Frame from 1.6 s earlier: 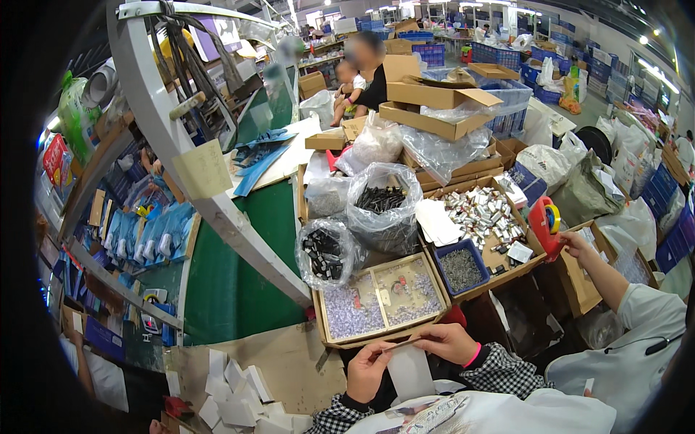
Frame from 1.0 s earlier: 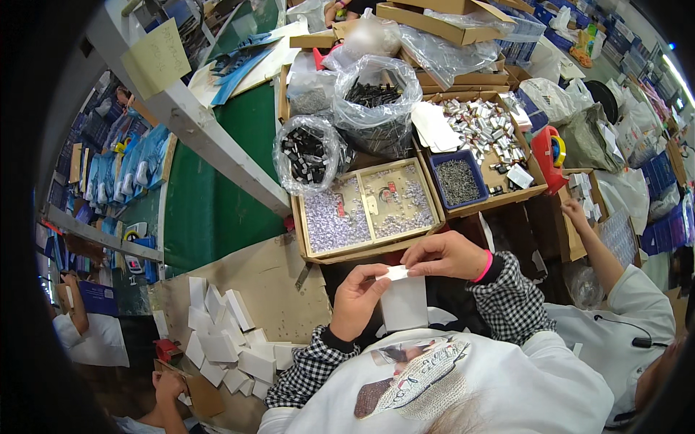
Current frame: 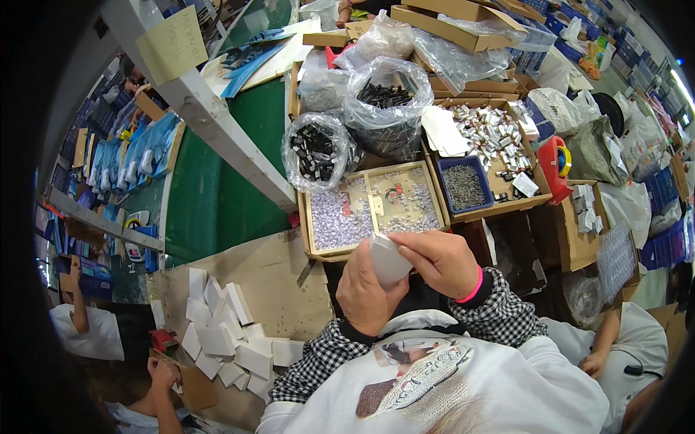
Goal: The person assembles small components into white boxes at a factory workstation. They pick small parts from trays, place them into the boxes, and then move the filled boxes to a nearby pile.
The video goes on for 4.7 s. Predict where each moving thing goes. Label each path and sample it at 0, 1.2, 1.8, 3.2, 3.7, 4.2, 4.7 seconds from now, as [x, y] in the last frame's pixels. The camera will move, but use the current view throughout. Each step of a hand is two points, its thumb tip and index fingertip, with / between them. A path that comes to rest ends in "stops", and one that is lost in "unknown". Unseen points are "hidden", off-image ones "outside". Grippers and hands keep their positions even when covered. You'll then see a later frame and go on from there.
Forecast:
small white cardboard box: [388, 260] [397, 292] [397, 283] [393, 273] [389, 284] [381, 276] [382, 277]
left hand: [403, 274]/[364, 238] [390, 278]/[388, 264] [386, 264]/[384, 253] [381, 257]/[377, 242] [382, 281]/[375, 262] [379, 284]/[366, 259] [379, 285]/[376, 265]
right hand: [401, 255]/[395, 236] [437, 254]/[430, 249] [566, 187]/[564, 189] [543, 206]/[539, 204] [418, 258]/[404, 255] [395, 267]/[395, 237] [388, 270]/[388, 249]

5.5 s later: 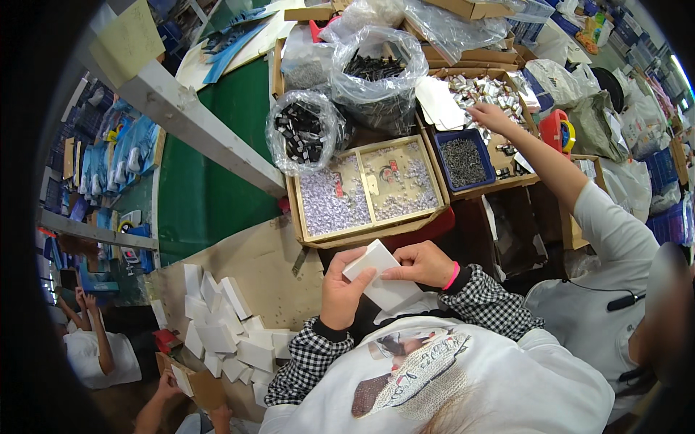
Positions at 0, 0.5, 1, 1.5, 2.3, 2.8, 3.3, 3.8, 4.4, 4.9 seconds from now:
small white cardboard box: [382, 277] [402, 288] [372, 270] [384, 269] [379, 262] [381, 257] [384, 264] [376, 285] [365, 286] [341, 276]
small printed paper leaflet: hidden hidden hidden [518, 161] [477, 135] [487, 128] [408, 220] [376, 264] hidden hidden
left hand: [372, 269]/[365, 250] [384, 307]/[398, 257] [372, 289]/[377, 252] [384, 282]/[385, 263] [381, 274]/[380, 255] [371, 269]/[390, 249] [355, 266]/[399, 250] [346, 288]/[396, 271] [330, 291]/[388, 271] [314, 291]/[357, 262]
right hand: [387, 276]/[391, 271] [388, 268]/[399, 272] [476, 179]/[469, 187] [517, 167]/[525, 157] [480, 139]/[480, 130] [487, 135]/[490, 125] [411, 228]/[402, 216] [386, 260]/[374, 247] [362, 282]/[345, 262] [320, 155]/[323, 151]

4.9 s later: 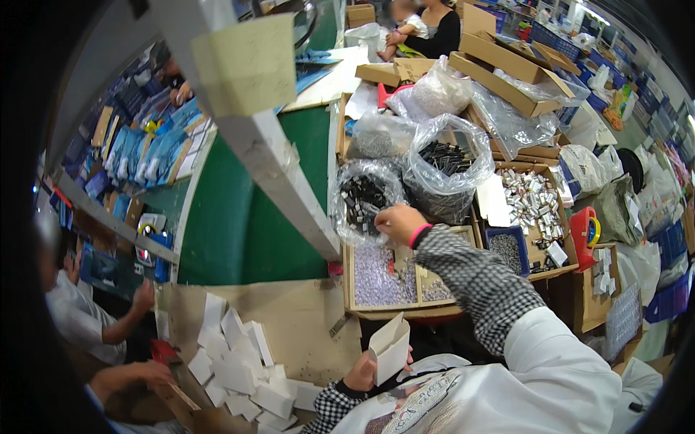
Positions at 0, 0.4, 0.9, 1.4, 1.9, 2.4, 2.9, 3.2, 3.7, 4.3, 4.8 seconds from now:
small white cardboard box: [390, 349] [376, 343] [387, 338] [394, 342] [395, 346] [387, 342] [404, 332] [405, 346] [421, 357] [421, 362] [422, 368]
short black cable: hidden hidden hidden hidden hidden hidden [435, 286] [415, 329] [427, 343] hidden hidden
left hand: [367, 361]/[403, 337] [358, 353]/[391, 331] [365, 352]/[395, 319] [389, 338]/[404, 325] [389, 341]/[408, 331] [374, 338]/[403, 329] [382, 346]/[415, 322] [391, 358]/[411, 320] [408, 356]/[436, 342] [394, 369]/[437, 331] [394, 365]/[437, 342]
right hand: [379, 230]/[382, 226] [366, 215]/[368, 206] [435, 159]/[430, 152] [405, 164]/[408, 167] [408, 165]/[408, 166] [443, 155]/[440, 152] [432, 291]/[426, 282] [414, 340]/[405, 324] [439, 345]/[433, 331] [432, 352]/[425, 321] [435, 359]/[437, 342]

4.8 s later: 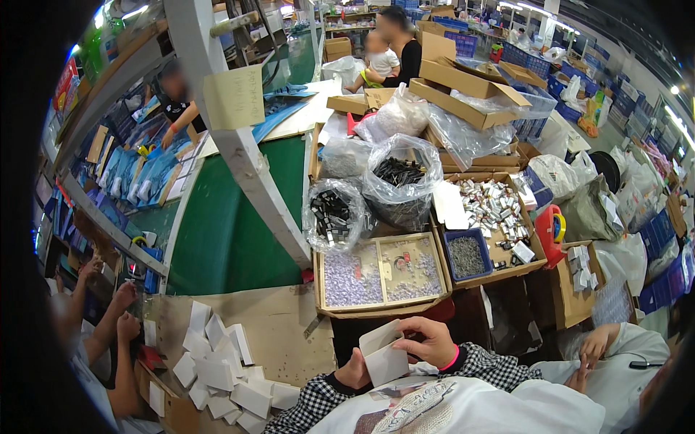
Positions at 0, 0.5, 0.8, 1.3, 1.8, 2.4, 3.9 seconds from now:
small white cardboard box: [384, 354] [382, 358] [381, 356] [382, 354] [378, 347] [383, 347] [363, 350]
left hand: [353, 346]/[400, 333] [355, 358]/[397, 338] [351, 358]/[399, 340] [354, 356]/[397, 339] [354, 350]/[391, 331] [374, 363]/[386, 328] [342, 362]/[372, 333]
right hand: [396, 346]/[397, 329] [399, 356]/[396, 335] [427, 303]/[423, 302] [459, 264]/[461, 261] [464, 258]/[466, 258] [390, 346]/[391, 337] [367, 279]/[366, 278]

